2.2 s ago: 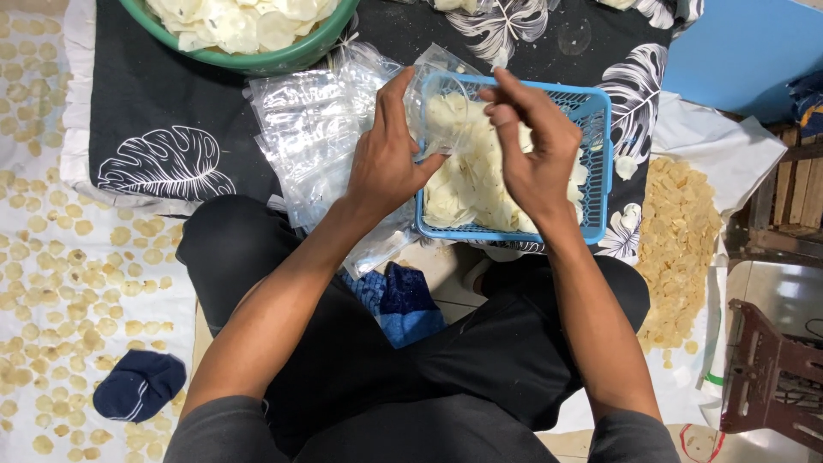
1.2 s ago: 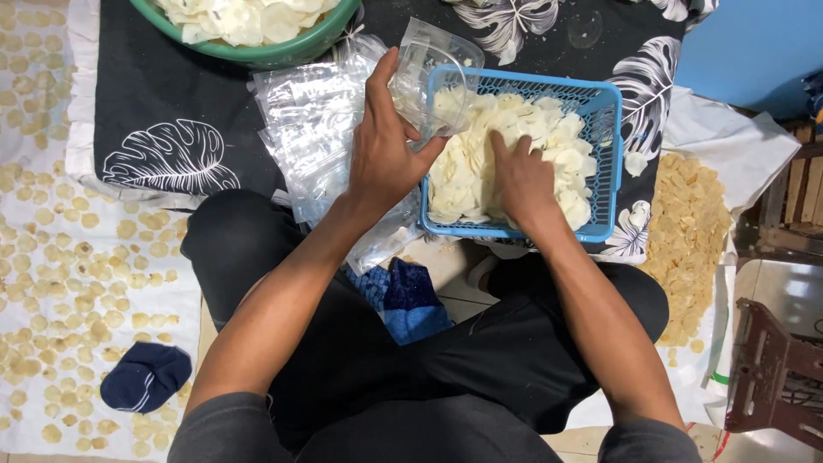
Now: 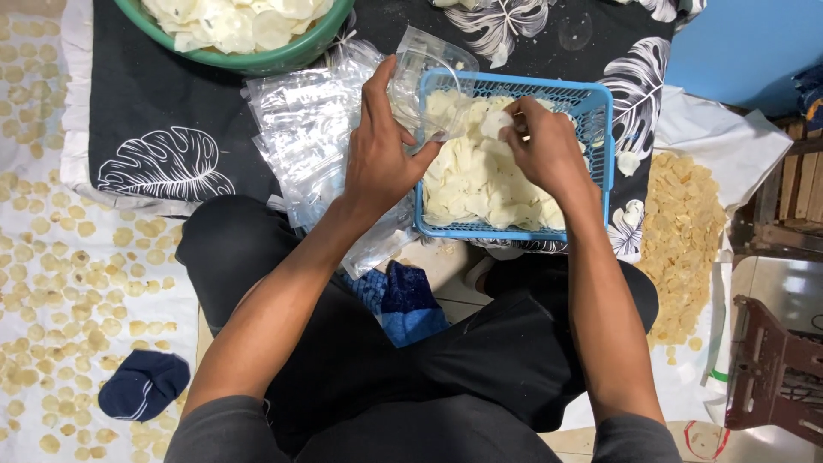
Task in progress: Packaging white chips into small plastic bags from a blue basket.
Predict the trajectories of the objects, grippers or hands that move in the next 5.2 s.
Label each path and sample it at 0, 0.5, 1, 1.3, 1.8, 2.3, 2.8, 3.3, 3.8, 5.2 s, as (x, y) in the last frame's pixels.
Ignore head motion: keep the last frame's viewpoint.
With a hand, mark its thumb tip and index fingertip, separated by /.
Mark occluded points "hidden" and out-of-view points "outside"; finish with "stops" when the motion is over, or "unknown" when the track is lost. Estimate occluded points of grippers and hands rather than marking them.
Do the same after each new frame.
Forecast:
small clear plastic bag: (428, 85) (429, 88) (429, 95) (430, 94) (424, 96) (406, 71) (416, 73) (420, 77) (426, 80) (428, 83)
white chip: (496, 123) (500, 116) (505, 74) (474, 110) hidden hidden hidden hidden hidden hidden
left hand: (436, 139)/(389, 64) (435, 142)/(391, 65) (439, 147)/(397, 68) (438, 149)/(397, 70) (427, 129)/(392, 61) (431, 127)/(364, 57) (432, 133)/(374, 60) (433, 134)/(380, 60) (437, 135)/(390, 64) (439, 137)/(394, 66)
right hand: (507, 135)/(512, 118) (512, 115)/(510, 114) (537, 89)/(547, 72) (499, 101)/(490, 88) (531, 82)/(524, 63) (439, 216)/(443, 120) (485, 150)/(488, 104) (488, 151)/(498, 138) (507, 125)/(503, 112) (480, 157)/(477, 146)

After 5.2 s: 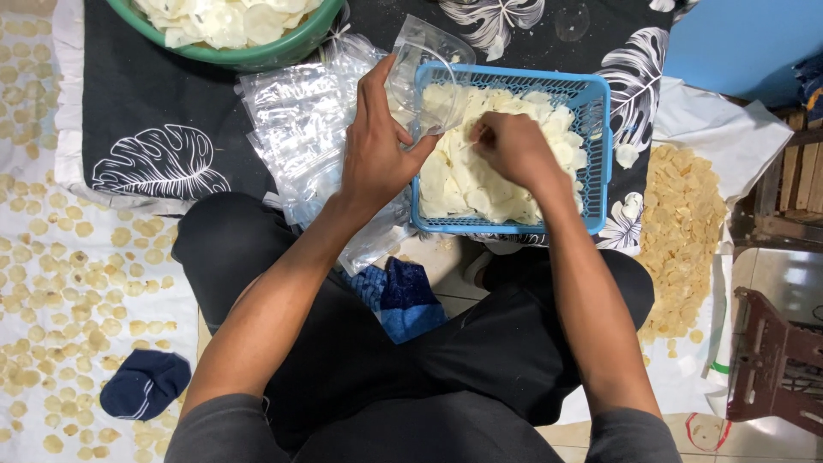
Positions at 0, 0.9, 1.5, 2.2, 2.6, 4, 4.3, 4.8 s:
small clear plastic bag: (426, 77) (430, 87) (411, 67) (426, 79) (428, 83) (437, 99) (420, 78) (415, 77)
white chip: hidden hidden hidden (480, 128) (493, 112) (436, 108) (400, 96) hidden
left hand: (438, 132)/(391, 60) (442, 140)/(398, 64) (428, 121)/(375, 57) (434, 132)/(393, 67) (435, 138)/(393, 69) (439, 152)/(407, 78) (432, 131)/(388, 68) (431, 134)/(377, 67)
right hand: (481, 151)/(478, 140) (493, 85)/(491, 62) (515, 96)/(510, 80) (495, 138)/(486, 106) (501, 119)/(503, 99) (481, 97)/(471, 72) (545, 63)/(533, 54) (506, 133)/(506, 116)

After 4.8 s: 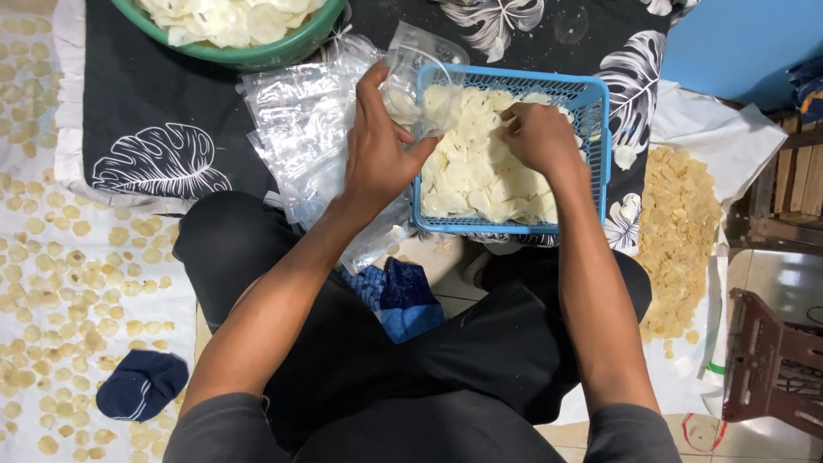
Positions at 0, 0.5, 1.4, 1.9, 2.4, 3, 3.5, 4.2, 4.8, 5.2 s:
small clear plastic bag: (420, 80) (426, 88) (428, 96) (429, 98) (407, 75) (422, 90) (424, 92) (428, 96) (427, 94) (430, 100)
white chip: hidden (477, 129) (499, 64) (423, 109) hidden hidden hidden hidden hidden hidden
left hand: (435, 136)/(383, 68) (437, 140)/(387, 70) (439, 151)/(395, 82) (441, 154)/(397, 82) (430, 126)/(374, 72) (435, 141)/(386, 72) (436, 143)/(391, 77) stops
right hand: (508, 137)/(508, 119) (496, 136)/(492, 123) (504, 74)/(508, 57) (475, 102)/(471, 78) (504, 100)/(510, 79) (493, 143)/(482, 135) (486, 140)/(473, 129) (479, 99)/(481, 80) (500, 128)/(499, 111) (475, 125)/(480, 84)

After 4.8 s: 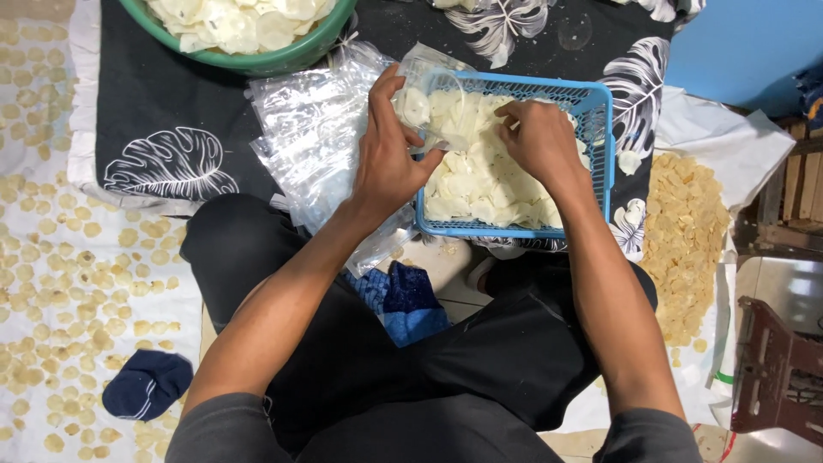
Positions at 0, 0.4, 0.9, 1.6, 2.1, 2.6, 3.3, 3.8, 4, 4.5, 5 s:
small clear plastic bag: (432, 98) (434, 104) (436, 103) (437, 101) (440, 102) (438, 104) (435, 102) (418, 89) (426, 91) (430, 96) (433, 106)
white chip: hidden hidden (483, 124) (480, 107) (436, 104) hidden hidden hidden hidden hidden hidden
white chip: hidden hidden hidden hidden hidden hidden hidden hidden hidden (491, 132) (445, 107)
left hand: (441, 148)/(401, 81) (437, 151)/(403, 84) (440, 151)/(405, 86) (442, 152)/(405, 85) (442, 153)/(408, 85) (442, 151)/(405, 85) (443, 150)/(403, 83) (435, 134)/(379, 66) (435, 137)/(385, 71) (440, 146)/(391, 79) (436, 154)/(400, 85)
right hand: (505, 131)/(503, 115) (480, 128)/(484, 88) (503, 122)/(498, 117) (493, 109)/(498, 102) (494, 94)/(498, 64) (455, 172)/(469, 162) (454, 174)/(459, 150) (499, 148)/(503, 131) (506, 158)/(511, 143) (502, 145)/(505, 136) (472, 112)/(474, 94)

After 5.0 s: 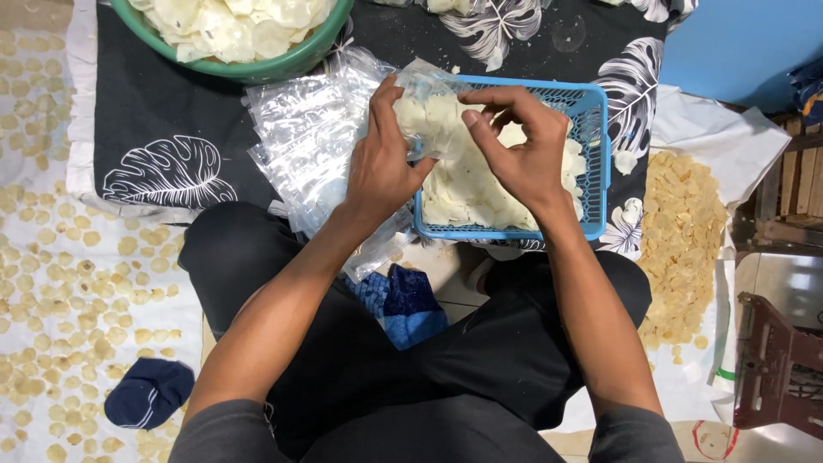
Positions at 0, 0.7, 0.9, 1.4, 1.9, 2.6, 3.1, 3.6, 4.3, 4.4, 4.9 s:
white chip: hidden hidden hidden hidden (490, 92) (425, 115) hidden hidden hidden hidden hidden
right hand: (468, 116)/(469, 99) (468, 172)/(471, 155) (470, 176)/(471, 156) (477, 156)/(479, 152) (501, 90)/(504, 76) (508, 87)/(509, 66) (508, 178)/(497, 164) (498, 129)/(494, 123) (480, 137)/(477, 98) (477, 137)/(477, 102) (483, 119)/(489, 112)

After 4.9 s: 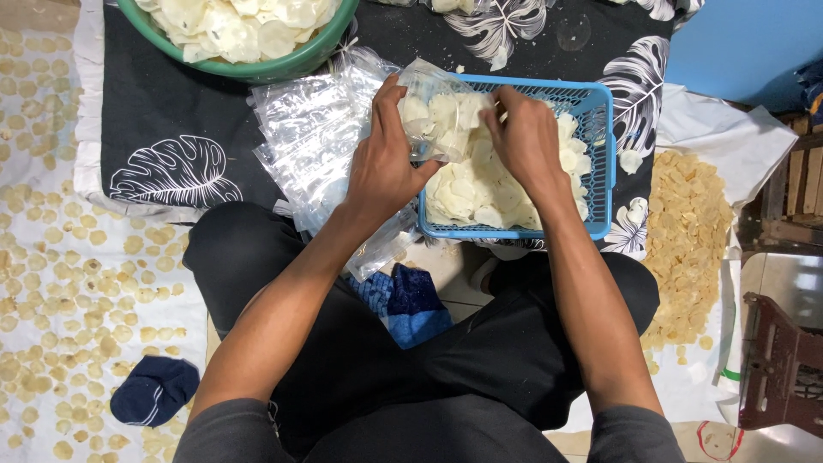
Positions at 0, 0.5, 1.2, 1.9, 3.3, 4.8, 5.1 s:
small clear plastic bag: (436, 112) (433, 110) (434, 109) (415, 83) (425, 115) (429, 119) (431, 119)
white chip: (478, 109) (497, 79) hidden hidden hidden hidden hidden
white chip: hidden hidden hidden hidden hidden (488, 104) (508, 77)
left hand: (440, 160)/(400, 92) (440, 159)/(402, 89) (452, 164)/(398, 76) (423, 134)/(378, 66) (435, 155)/(402, 94) (423, 154)/(411, 95) (430, 159)/(410, 92)
right hand: (487, 115)/(493, 108) (513, 84)/(522, 63) (525, 81)/(519, 65) (524, 107)/(536, 94) (521, 88)/(530, 61) (502, 115)/(501, 103) (513, 102)/(514, 95)

